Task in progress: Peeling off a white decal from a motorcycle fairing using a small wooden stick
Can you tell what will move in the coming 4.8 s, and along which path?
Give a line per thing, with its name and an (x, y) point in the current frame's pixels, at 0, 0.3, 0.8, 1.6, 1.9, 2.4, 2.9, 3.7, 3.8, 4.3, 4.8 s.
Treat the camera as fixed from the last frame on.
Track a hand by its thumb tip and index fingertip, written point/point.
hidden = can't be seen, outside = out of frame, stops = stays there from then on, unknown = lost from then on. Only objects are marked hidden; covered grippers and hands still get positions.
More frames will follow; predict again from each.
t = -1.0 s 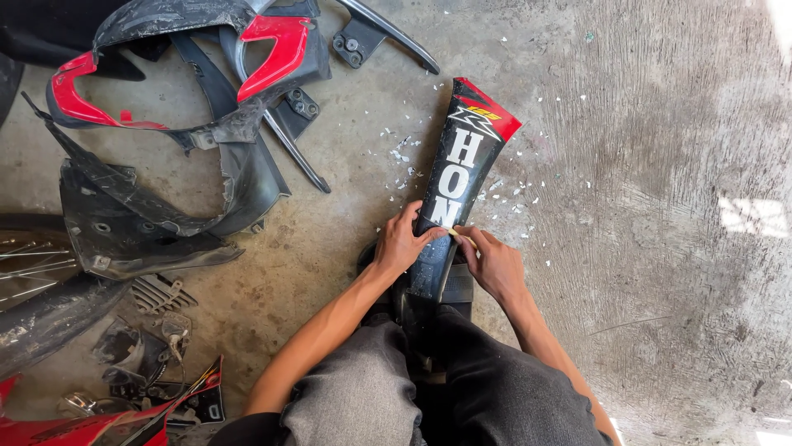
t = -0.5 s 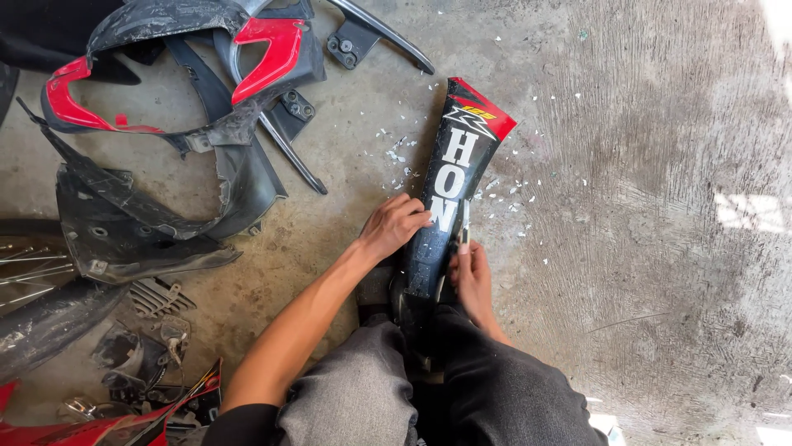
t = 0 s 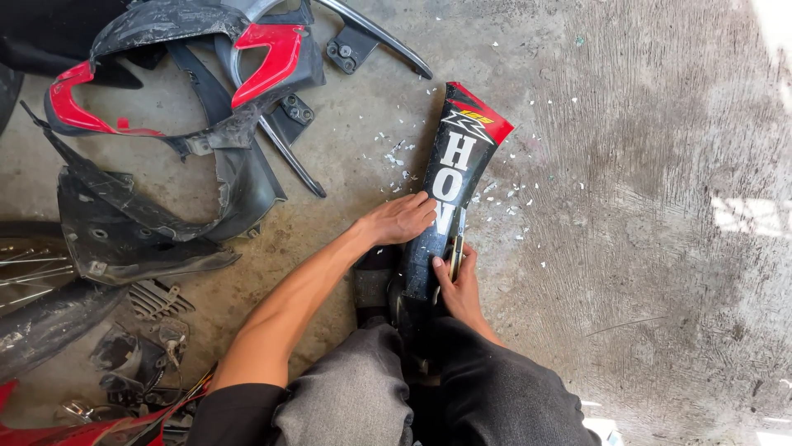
small pale stick-like scraper: (457, 245) (457, 244) (459, 244) (459, 245) (458, 245) (459, 245) (465, 240) (461, 231) stops
left hand: (433, 220)/(426, 215) (433, 219)/(424, 215) (432, 225)/(420, 221) (436, 215)/(424, 217) (428, 218)/(423, 212) (438, 220)/(424, 215) (444, 251)/(421, 192) (446, 233)/(419, 190) (444, 232)/(419, 191) (446, 230)/(419, 192) (444, 225)/(417, 193)
right hand: (435, 260)/(455, 245) (425, 267)/(457, 245) (427, 267)/(460, 246) (426, 267)/(460, 244) (424, 267)/(457, 243) (425, 265)/(458, 242) (472, 249)/(469, 237) (468, 237)/(464, 229) stops

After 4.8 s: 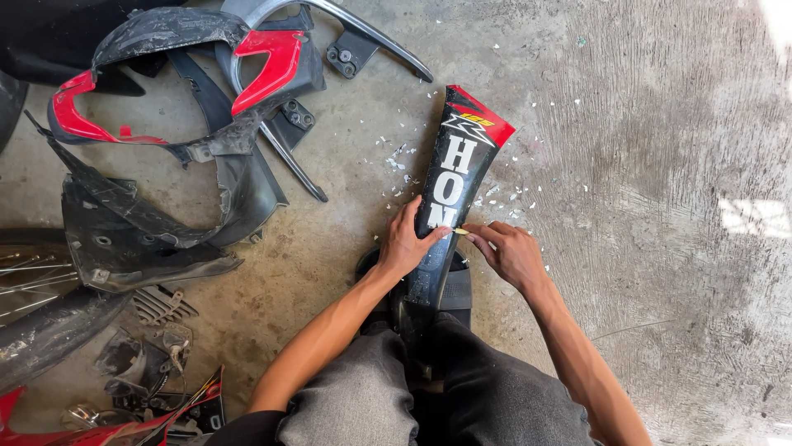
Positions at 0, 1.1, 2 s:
left hand: (447, 230)/(420, 196) (442, 220)/(431, 223) (436, 229)/(435, 226)
right hand: (471, 236)/(466, 232) (467, 254)/(462, 242) (464, 255)/(462, 244)

